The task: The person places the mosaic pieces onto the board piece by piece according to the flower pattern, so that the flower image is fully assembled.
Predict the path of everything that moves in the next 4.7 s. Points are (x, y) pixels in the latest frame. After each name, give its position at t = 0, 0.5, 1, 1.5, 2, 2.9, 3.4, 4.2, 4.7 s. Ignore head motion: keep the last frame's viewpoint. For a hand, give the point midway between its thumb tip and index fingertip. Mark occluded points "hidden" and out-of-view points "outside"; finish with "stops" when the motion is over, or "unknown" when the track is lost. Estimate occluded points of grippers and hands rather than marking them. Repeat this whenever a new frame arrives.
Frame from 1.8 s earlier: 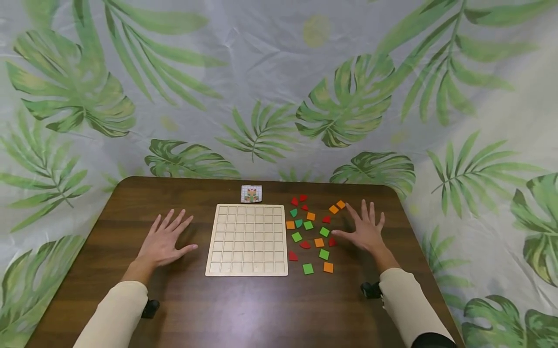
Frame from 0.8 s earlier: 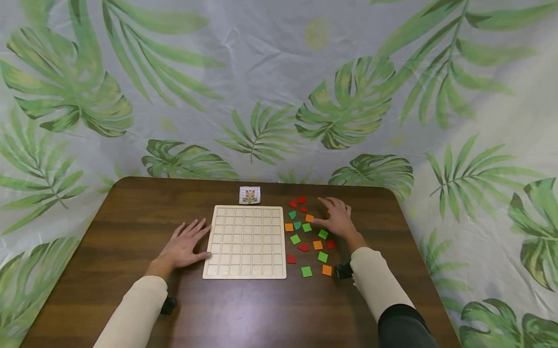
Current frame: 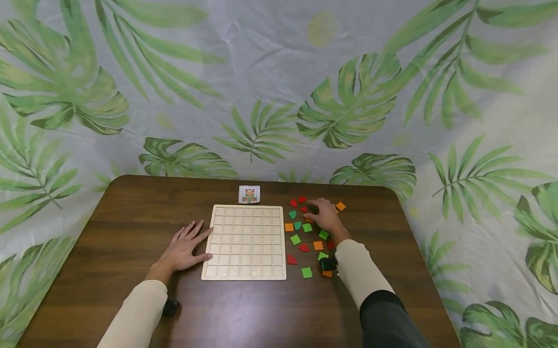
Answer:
red triangular mosaic piece: (304, 209) (304, 209) (304, 208) (305, 209) (305, 209) (289, 215) (268, 216) (248, 218) (247, 218)
right hand: (309, 208) (307, 208) (307, 208) (307, 209) (309, 209) (292, 214) (272, 216) (253, 217) (252, 218)

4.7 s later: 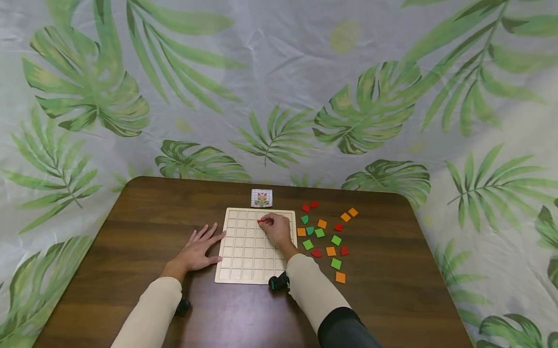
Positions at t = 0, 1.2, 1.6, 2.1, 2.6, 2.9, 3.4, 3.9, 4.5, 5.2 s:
right hand: (264, 221) (264, 222) (264, 221) (264, 221) (264, 220) (270, 218) (306, 216) (335, 222) (342, 224) (342, 224)

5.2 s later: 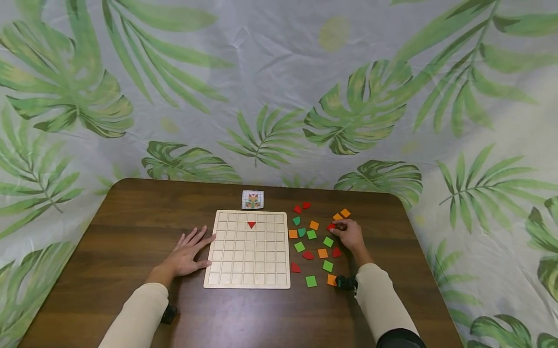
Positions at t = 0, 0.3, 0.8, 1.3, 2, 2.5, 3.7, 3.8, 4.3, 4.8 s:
red quarter-circle mosaic piece: (331, 227) (331, 228) (330, 228) (322, 224) (293, 219) (277, 219) (262, 223) (262, 224) stops
right hand: (335, 225) (336, 226) (336, 227) (327, 222) (299, 217) (283, 216) (267, 219) (267, 219) (266, 222) (266, 224)

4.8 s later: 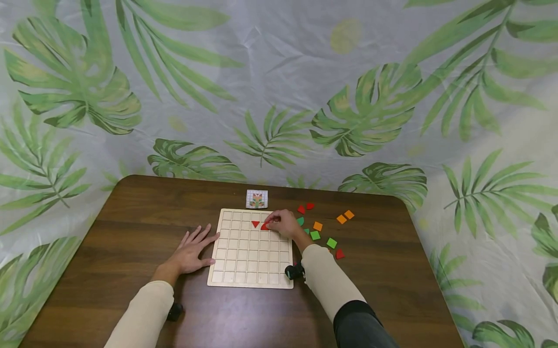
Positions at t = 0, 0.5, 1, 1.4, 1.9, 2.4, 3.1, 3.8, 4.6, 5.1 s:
red quarter-circle mosaic piece: (339, 254) (339, 254) (339, 254) (339, 254) (339, 254) (339, 254) (340, 253) (341, 253) (332, 242) (314, 231)
right hand: (270, 223) (270, 224) (270, 223) (284, 216) (318, 228) (340, 247) (341, 252) (343, 251) (333, 242) (315, 232)

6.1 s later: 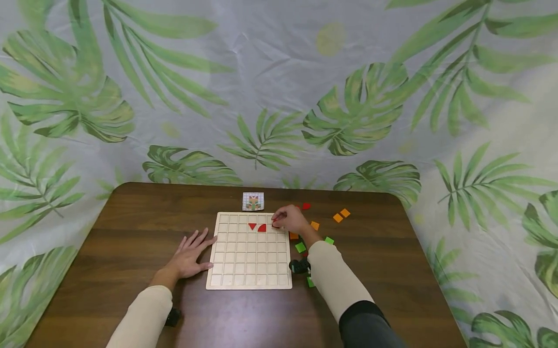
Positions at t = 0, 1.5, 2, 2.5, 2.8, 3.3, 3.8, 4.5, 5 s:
red quarter-circle mosaic piece: (276, 219) (243, 226) stops
right hand: (277, 222) (245, 221) (242, 223) (242, 224) (242, 225) (252, 222) (294, 219) (318, 224) (318, 224)

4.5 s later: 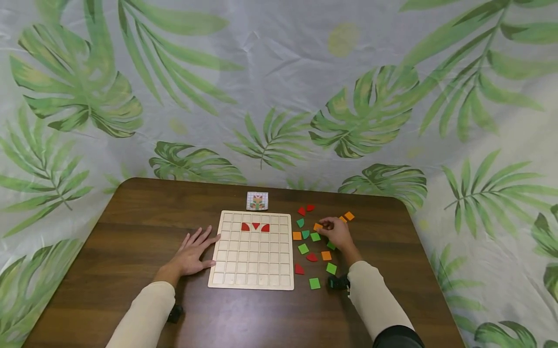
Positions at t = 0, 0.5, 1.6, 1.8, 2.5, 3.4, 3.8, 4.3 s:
orange square mosaic piece: (317, 227) (317, 227) (310, 227) (299, 229) (266, 231) (254, 233) stops
right hand: (322, 226) (322, 226) (312, 226) (302, 227) (270, 229) (259, 231) (259, 234) (258, 235)

